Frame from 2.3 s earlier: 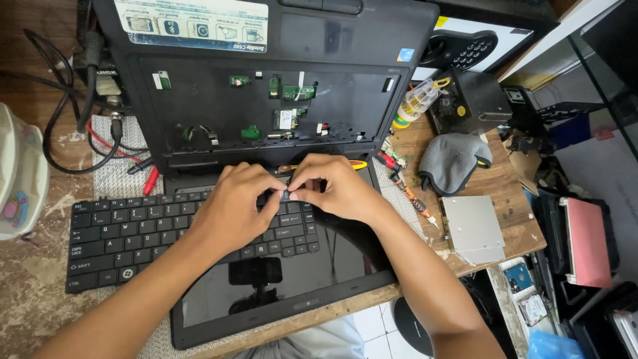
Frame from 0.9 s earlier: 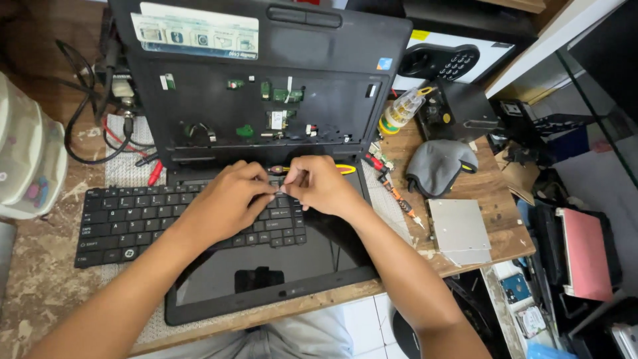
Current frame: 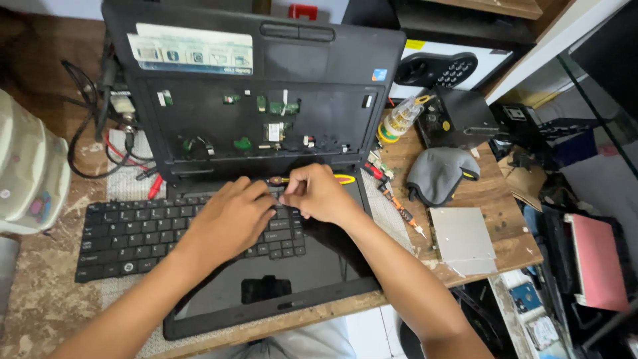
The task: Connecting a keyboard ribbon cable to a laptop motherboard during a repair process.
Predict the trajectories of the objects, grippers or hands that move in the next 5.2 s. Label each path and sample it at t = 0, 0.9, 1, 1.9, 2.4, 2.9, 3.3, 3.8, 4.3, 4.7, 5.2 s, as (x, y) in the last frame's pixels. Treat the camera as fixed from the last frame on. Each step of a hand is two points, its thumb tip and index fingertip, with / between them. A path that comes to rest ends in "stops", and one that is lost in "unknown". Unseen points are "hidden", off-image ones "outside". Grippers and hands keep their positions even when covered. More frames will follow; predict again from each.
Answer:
yellow-handled craft knife: (311, 179) (328, 182) (326, 182) (332, 177) (341, 172) (341, 181) (339, 190) (340, 195) stops
left hand: (269, 212)/(267, 210) (283, 209)/(286, 206) (282, 205)/(286, 201) (289, 192)/(280, 195) (288, 199)/(284, 200) (291, 203)/(293, 199) (289, 205)/(289, 195) (295, 202)/(288, 196) (288, 196)/(285, 195) (283, 201)/(291, 201) (280, 209)/(293, 205)
right hand: (287, 201)/(287, 197) (318, 191)/(321, 181) (318, 188)/(322, 181) (337, 184)/(333, 178) (348, 179)/(341, 172) (342, 188)/(339, 182) (341, 195)/(344, 195) (340, 202)/(347, 201) stops

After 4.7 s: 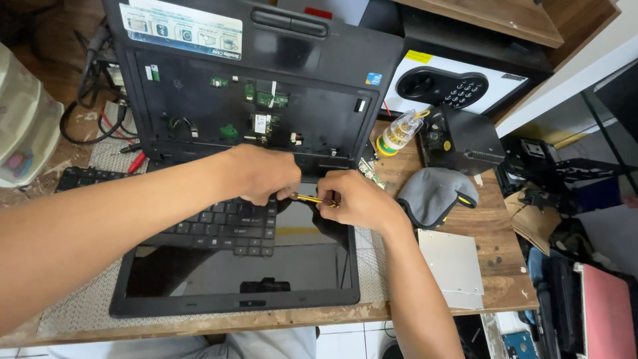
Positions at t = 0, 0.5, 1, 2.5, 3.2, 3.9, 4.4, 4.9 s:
yellow-handled craft knife: (320, 201) (321, 202) (321, 202) (306, 197) (294, 193) stops
left hand: (262, 195)/(272, 197) (258, 203)/(272, 201) (259, 199)/(273, 199) (266, 181)/(270, 178) (256, 188)/(259, 187) stops
right hand: (317, 209)/(325, 206) (319, 208)/(325, 205) (321, 211)/(327, 209) (305, 204)/(306, 203) (293, 195)/(300, 201) stops

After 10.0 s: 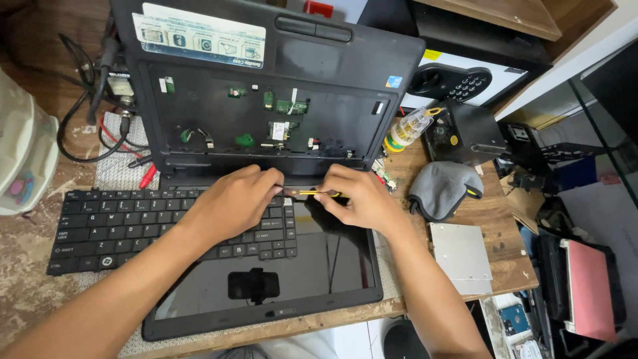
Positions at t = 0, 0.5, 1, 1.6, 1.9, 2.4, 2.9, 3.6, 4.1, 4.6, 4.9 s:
small black keycap: (281, 186) (286, 187) (286, 191) (301, 194) (305, 188) (301, 183) (298, 183) (296, 190) (297, 187) (296, 190) (298, 184)
left hand: (274, 191)/(276, 185) (278, 189)/(286, 187) (283, 199)/(287, 175) (299, 190)/(303, 184) (305, 194)/(305, 181) (305, 189)/(304, 174) (304, 188)/(302, 169) (298, 194)/(291, 168) (301, 191)/(300, 171) stops
right hand: (318, 197)/(325, 201) (309, 195)/(307, 193) (292, 200)/(286, 192) (308, 194)/(304, 183) (325, 198)/(328, 194) (325, 186)/(312, 183) (317, 182)/(314, 185) (318, 184)/(315, 186) (314, 185)/(315, 187) (318, 187)/(317, 188) (321, 183)/(320, 185)

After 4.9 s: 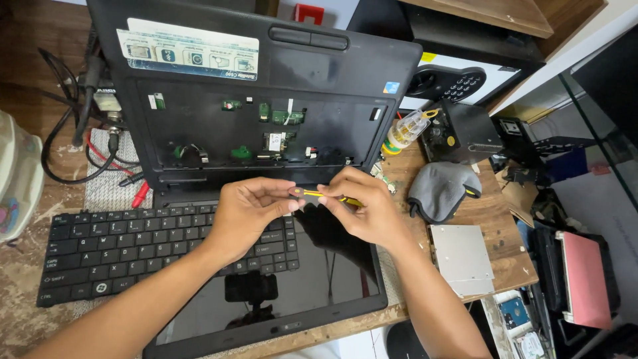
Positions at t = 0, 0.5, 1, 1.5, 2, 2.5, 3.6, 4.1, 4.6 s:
small black keycap: (297, 196) (292, 192) (295, 193) (295, 191) (294, 192) (294, 193) (295, 192) (291, 185) (283, 196)
left hand: (303, 207)/(297, 184) (296, 199)/(291, 181) (299, 199)/(296, 181) (297, 197)/(294, 180) (297, 199)/(293, 180) (299, 199)/(297, 180) (296, 196)/(294, 179) (291, 189)/(290, 172) (284, 201)/(283, 188)

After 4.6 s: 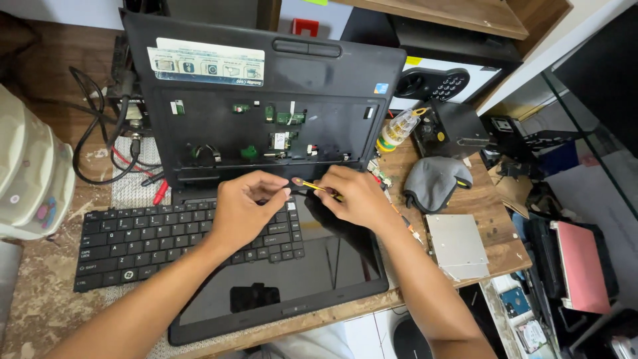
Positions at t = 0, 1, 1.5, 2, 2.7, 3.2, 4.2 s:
black laptop keyboard: (191, 238) (191, 238) (191, 238) (191, 238) (190, 240) (187, 246) (179, 251)
yellow-handled craft knife: (319, 188) (321, 195) (325, 200) (326, 201) (305, 182) (305, 182) hidden
small black keycap: (288, 187) (297, 196) (294, 196) (296, 200) (301, 199) (297, 206) (296, 200)
left hand: (289, 193)/(288, 181) (290, 199)/(284, 191) (290, 201)/(286, 187) (287, 204)/(295, 185) (290, 266)/(290, 200) (289, 268)/(296, 191) (292, 242)/(301, 184)
right hand: (318, 193)/(325, 195) (310, 195)/(301, 187) (298, 199)/(290, 190) (298, 206)/(291, 195) (301, 207)/(297, 197) (297, 211)/(298, 205) (292, 209)/(295, 196)

